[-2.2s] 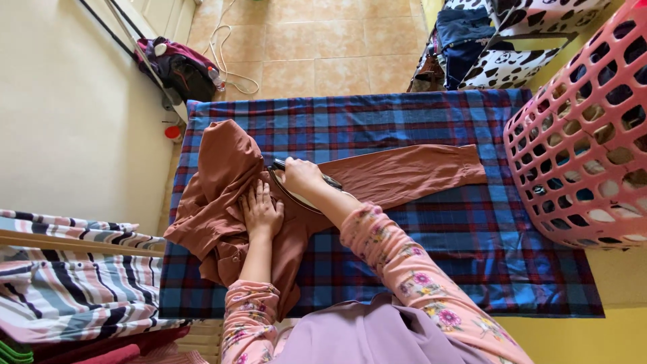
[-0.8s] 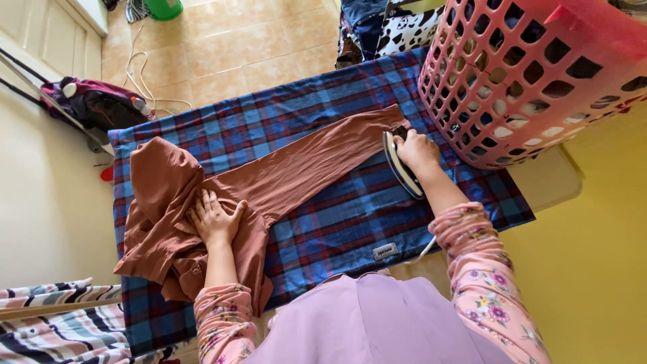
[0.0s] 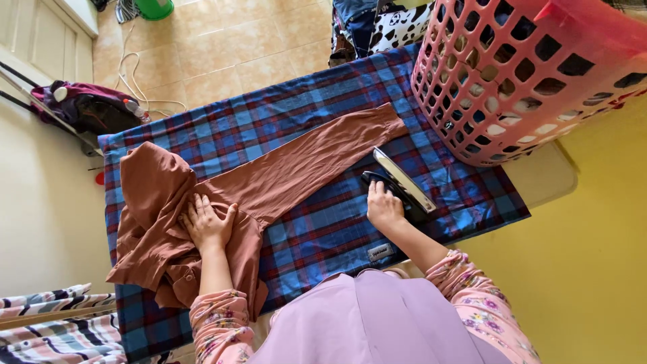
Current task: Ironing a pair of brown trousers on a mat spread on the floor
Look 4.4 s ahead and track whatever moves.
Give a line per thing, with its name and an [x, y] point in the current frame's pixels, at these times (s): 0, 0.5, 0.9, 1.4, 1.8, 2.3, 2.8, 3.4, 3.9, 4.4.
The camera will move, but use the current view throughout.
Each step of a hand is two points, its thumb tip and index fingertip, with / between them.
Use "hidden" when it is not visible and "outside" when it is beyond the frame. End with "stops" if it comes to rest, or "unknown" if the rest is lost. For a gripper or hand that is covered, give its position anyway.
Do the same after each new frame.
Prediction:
black and white clothes iron: [400, 186] [437, 182] [407, 164] stops
brown trousers: [238, 204] [234, 205] [241, 206] [233, 238] [223, 226] [203, 182] [226, 196] [217, 203] [224, 219] [224, 225]
left hand: [236, 204]/[201, 193] [220, 194]/[201, 179] [231, 204]/[227, 196] [267, 256]/[265, 246] [255, 246]/[245, 230] [195, 175]/[153, 141] [232, 235]/[227, 226] [212, 239]/[208, 231] [231, 269]/[229, 262] [250, 219]/[249, 205]
right hand: [375, 199]/[374, 181] [408, 181]/[413, 163] [383, 182]/[397, 164] [363, 142]/[347, 126] [371, 115]/[365, 110] [373, 103]/[366, 96] [384, 124]/[378, 120] [374, 131]/[368, 129] [384, 133]/[380, 129] [370, 138]/[358, 128]

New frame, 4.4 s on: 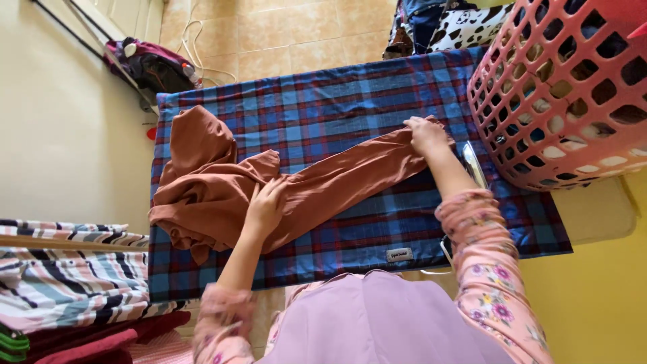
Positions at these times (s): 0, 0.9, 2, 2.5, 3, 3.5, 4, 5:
black and white clothes iron: [472, 169] [472, 169] [472, 169] [472, 169] [482, 198] [437, 219] [358, 225] [301, 260]
left hand: [285, 195]/[285, 182] [337, 203]/[314, 172] [321, 215]/[290, 187] [305, 239]/[295, 215] [305, 246]/[304, 227] [290, 244]/[283, 225] [278, 240]/[269, 223] [249, 240]/[245, 223]
right hand: [417, 134]/[406, 122] [336, 189]/[330, 169] [360, 159]/[369, 137] [416, 197]/[419, 183] [448, 209]/[451, 183] [431, 192]/[442, 182] [359, 201]/[356, 187] [297, 243]/[298, 231]

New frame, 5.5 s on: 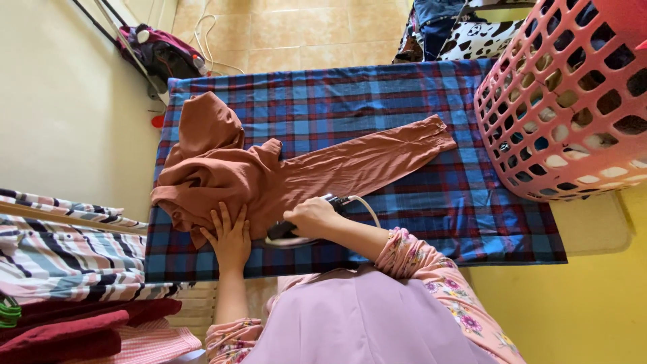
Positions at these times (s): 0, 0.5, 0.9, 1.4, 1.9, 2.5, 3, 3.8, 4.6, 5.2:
black and white clothes iron: [304, 226] [347, 203] [382, 185] [317, 217] [307, 224] [304, 219] [319, 212] [320, 209] [324, 182] [323, 169]
left hand: [248, 222]/[245, 206] [248, 222]/[244, 206] [248, 223]/[243, 206] [248, 224]/[243, 207] [246, 223]/[243, 207] [248, 224]/[244, 207] [249, 223]/[243, 207] [270, 236]/[239, 206] stops
right hand: [293, 231]/[294, 220] [344, 201]/[342, 193] [381, 177]/[386, 170] [311, 221]/[310, 210] [301, 229]/[299, 218] [295, 224]/[295, 214] [311, 215]/[310, 206] [314, 210]/[315, 201] [320, 178]/[320, 170] [314, 160]/[319, 156]

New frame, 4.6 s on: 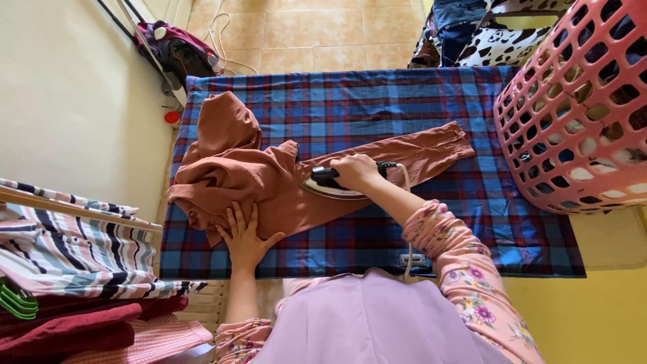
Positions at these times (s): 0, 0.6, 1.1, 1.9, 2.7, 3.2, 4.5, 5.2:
black and white clothes iron: [341, 182] [340, 169] [338, 171] [310, 235] [325, 225] [316, 231] [338, 199] [340, 200]
left hand: [285, 236]/[254, 203] [286, 235]/[256, 203] [285, 235]/[255, 203] [262, 223]/[256, 206] [259, 223]/[255, 207] [262, 225]/[253, 207] [280, 236]/[250, 206] [282, 237]/[252, 206]
right hand: [336, 178]/[336, 170] [331, 160]/[336, 156] [328, 161]/[333, 156] [302, 241]/[302, 231] [318, 231]/[319, 220] [309, 238]/[309, 228] [329, 194]/[331, 188] [335, 192]/[336, 186]

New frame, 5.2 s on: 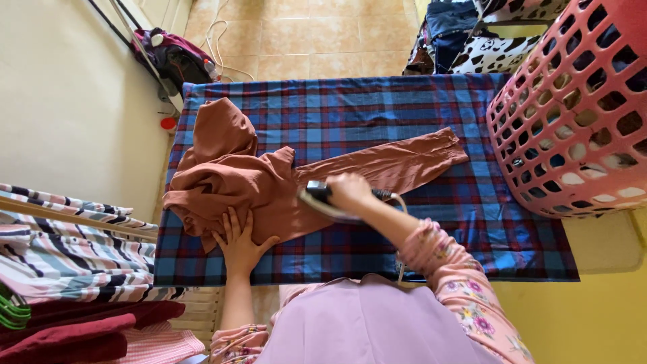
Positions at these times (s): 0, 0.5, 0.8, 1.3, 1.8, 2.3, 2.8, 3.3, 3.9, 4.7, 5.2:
black and white clothes iron: [337, 201] [335, 199] [337, 172] [337, 211] [337, 189] [337, 179] [335, 175] [335, 171] [335, 170] [347, 179] [351, 196]
right hand: [331, 193]/[333, 187] [325, 193]/[328, 185] [331, 158]/[335, 155] [330, 207]/[331, 200] [328, 179]/[332, 173] [328, 169]/[333, 165] [328, 167]/[331, 161] [328, 160]/[331, 156] [325, 158]/[331, 155] [341, 164]/[344, 160] [349, 187]/[350, 181]

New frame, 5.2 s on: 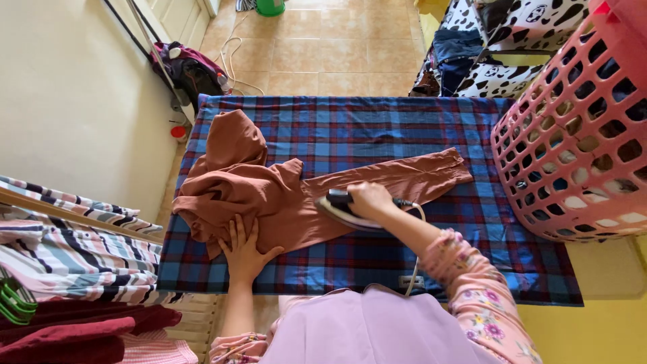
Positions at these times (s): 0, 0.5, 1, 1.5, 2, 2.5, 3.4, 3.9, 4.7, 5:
black and white clothes iron: [355, 209] [369, 198] [374, 194] [382, 201] [397, 178] [413, 197] [415, 186] [413, 182] [422, 192] [432, 204]
left hand: [284, 249]/[255, 217] [283, 250]/[254, 217] [335, 206]/[326, 184] [337, 198]/[325, 175] [339, 199]/[328, 174] [342, 200]/[328, 173] stops
right hand: [353, 200]/[354, 195] [360, 186]/[364, 180] [371, 180]/[373, 175] [377, 193]/[385, 186] [389, 159]/[405, 159] [408, 174]/[427, 180] [415, 161]/[429, 169] [412, 158]/[426, 167] [421, 168]/[436, 176] [433, 180]/[448, 190]

